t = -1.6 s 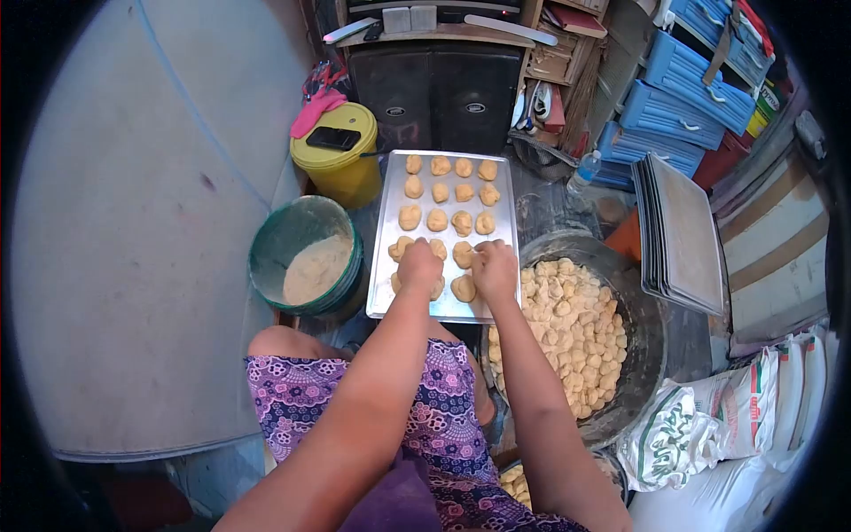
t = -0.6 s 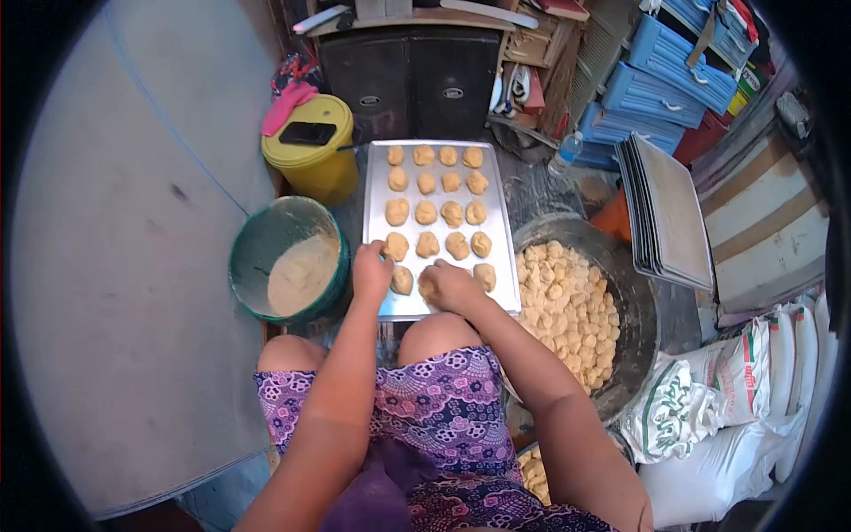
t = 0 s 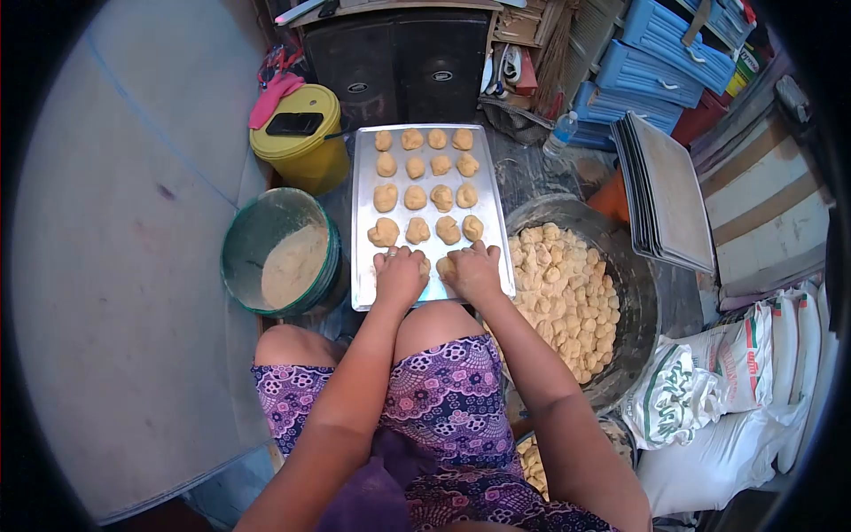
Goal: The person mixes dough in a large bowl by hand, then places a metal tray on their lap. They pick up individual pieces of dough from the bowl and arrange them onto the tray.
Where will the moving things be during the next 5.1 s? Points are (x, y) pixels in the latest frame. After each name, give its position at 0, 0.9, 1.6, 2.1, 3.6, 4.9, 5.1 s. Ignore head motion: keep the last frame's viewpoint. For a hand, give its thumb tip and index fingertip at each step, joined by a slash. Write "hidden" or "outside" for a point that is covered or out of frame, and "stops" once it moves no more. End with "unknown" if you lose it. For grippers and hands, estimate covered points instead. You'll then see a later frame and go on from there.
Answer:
metal baking tray: (673, 192) (673, 192) (674, 194) (679, 215) (425, 209) stops
left hand: (423, 280)/(420, 261) (393, 242)/(389, 229) (595, 311)/(593, 301) (596, 282)/(585, 277) (356, 227)/(355, 231) (462, 183)/(436, 161) (580, 237)/(561, 211)
right hand: (450, 267)/(456, 268) (470, 230)/(474, 216) (670, 246)/(680, 264) (681, 281)/(680, 274) (498, 230)/(507, 218) (488, 201)/(507, 171) (571, 282)/(586, 272)

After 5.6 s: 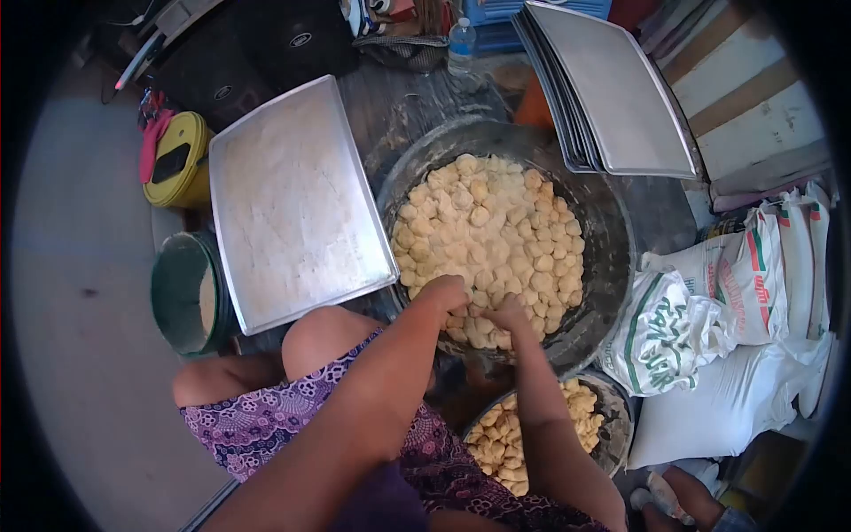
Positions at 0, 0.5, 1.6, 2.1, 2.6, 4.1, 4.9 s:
handful of dough pieces: hidden hidden hidden (532, 276) (291, 203) (291, 211) (291, 211)
left hand: (462, 303)/(459, 292) (472, 294)/(467, 288) (472, 284)/(468, 276) (473, 269)/(468, 259) (269, 196)/(265, 185) (477, 302)/(478, 281) (475, 286)/(472, 269)
right hand: (489, 307)/(512, 293) (504, 306)/(527, 278) (494, 326)/(499, 301) (520, 287)/(542, 268) (287, 220)/(298, 175) (507, 303)/(541, 298) (471, 340)/(486, 315)

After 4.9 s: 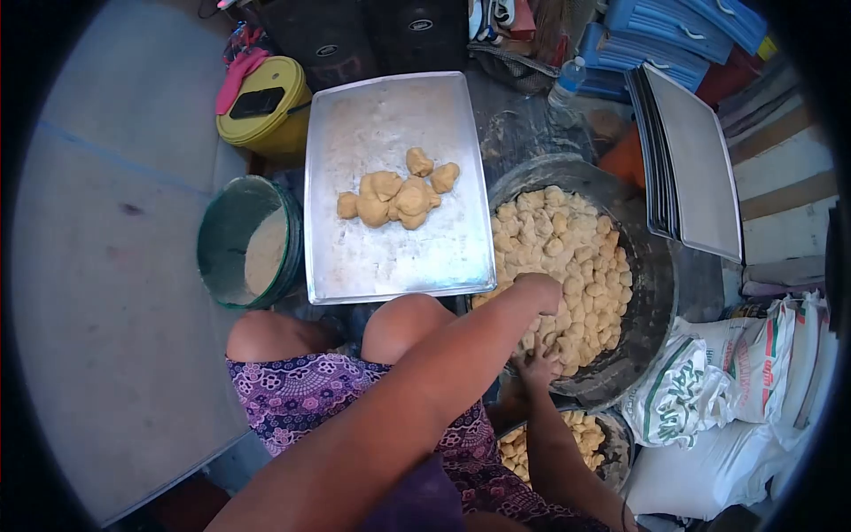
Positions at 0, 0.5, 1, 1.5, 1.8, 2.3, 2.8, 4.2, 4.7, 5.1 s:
handful of dough pieces: hidden (561, 343) (519, 188) (371, 191) hidden hidden hidden hidden hidden hidden
dough ball: hidden hidden hidden hidden (326, 150) (337, 113) stops
dough ball: hidden hidden hidden hidden (382, 134) (362, 106) (375, 103) stops
dough ball: hidden hidden hidden hidden (344, 158) (344, 158) (344, 158) hidden (336, 134) (327, 135)
dough ball: hidden hidden hidden hidden hidden hidden hidden (413, 161) (371, 115) (370, 135)
left hand: (551, 314)/(548, 298) (540, 302)/(538, 281) (485, 158)/(515, 175) (345, 176)/(348, 169) (324, 140)/(325, 137) (339, 121)/(330, 108) (341, 112)/(333, 111) (351, 162)/(347, 151) (337, 145)/(334, 132) (339, 140)/(337, 121)
right hand: (517, 360)/(536, 340) (557, 350)/(568, 342) (521, 207)/(535, 177) (376, 185)/(395, 161) (370, 140)/(372, 127) (361, 116)/(362, 99) (372, 113)/(373, 109) (424, 103)/(437, 73) (366, 122)/(375, 117) (369, 188)/(368, 164)

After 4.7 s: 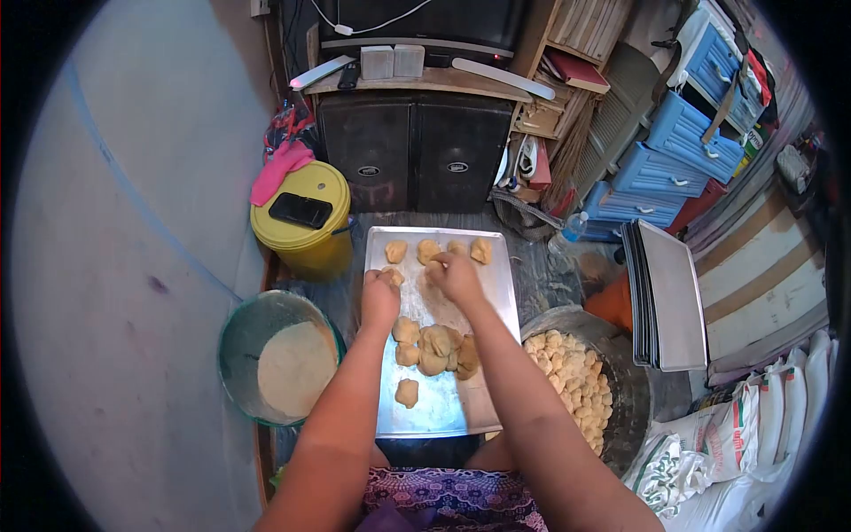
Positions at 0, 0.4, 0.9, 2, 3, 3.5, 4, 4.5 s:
dough ball: (435, 270) (427, 286) stops
dough ball: hidden (433, 340) (455, 278) (458, 285) stops
left hand: (396, 289)/(394, 275) (404, 288)/(404, 269) (425, 291)/(423, 275) (408, 330)/(408, 314) (416, 330)/(421, 316) (454, 349)/(461, 338) (416, 371)/(418, 348) (404, 386)/(397, 370)
right hand: (429, 276)/(435, 270) (434, 341)/(428, 315) (459, 286)/(466, 264) (473, 285)/(479, 269) (454, 327)/(464, 316) (481, 327)/(492, 311) (481, 342)/(494, 324) (462, 373)/(481, 355)

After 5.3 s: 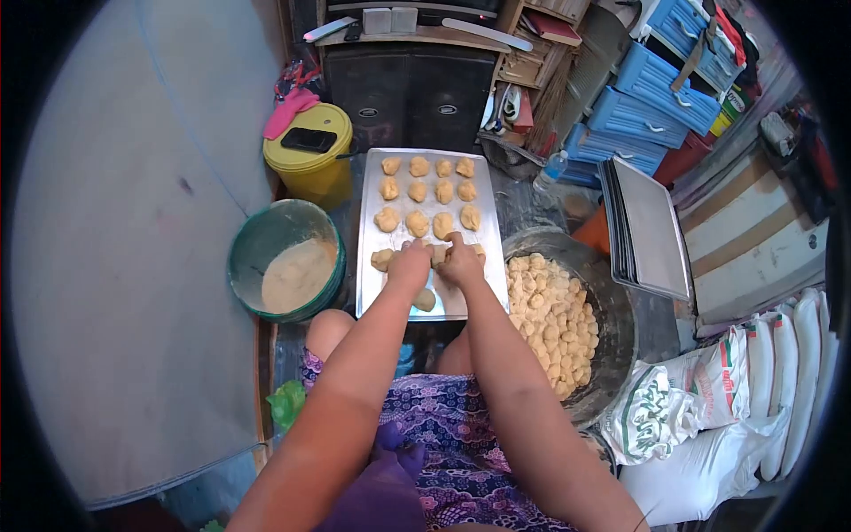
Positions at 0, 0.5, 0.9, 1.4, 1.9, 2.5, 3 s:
left hand: (421, 258)/(426, 251) (434, 269)/(439, 254) (440, 271)/(453, 253) (411, 261)/(414, 250) (394, 255)/(388, 235) unknown
right hand: (440, 265)/(449, 248) (456, 255)/(471, 245) (470, 254)/(482, 245) (463, 268)/(475, 258) (449, 260)/(451, 242) (422, 266)/(425, 249) (414, 291)/(431, 276)

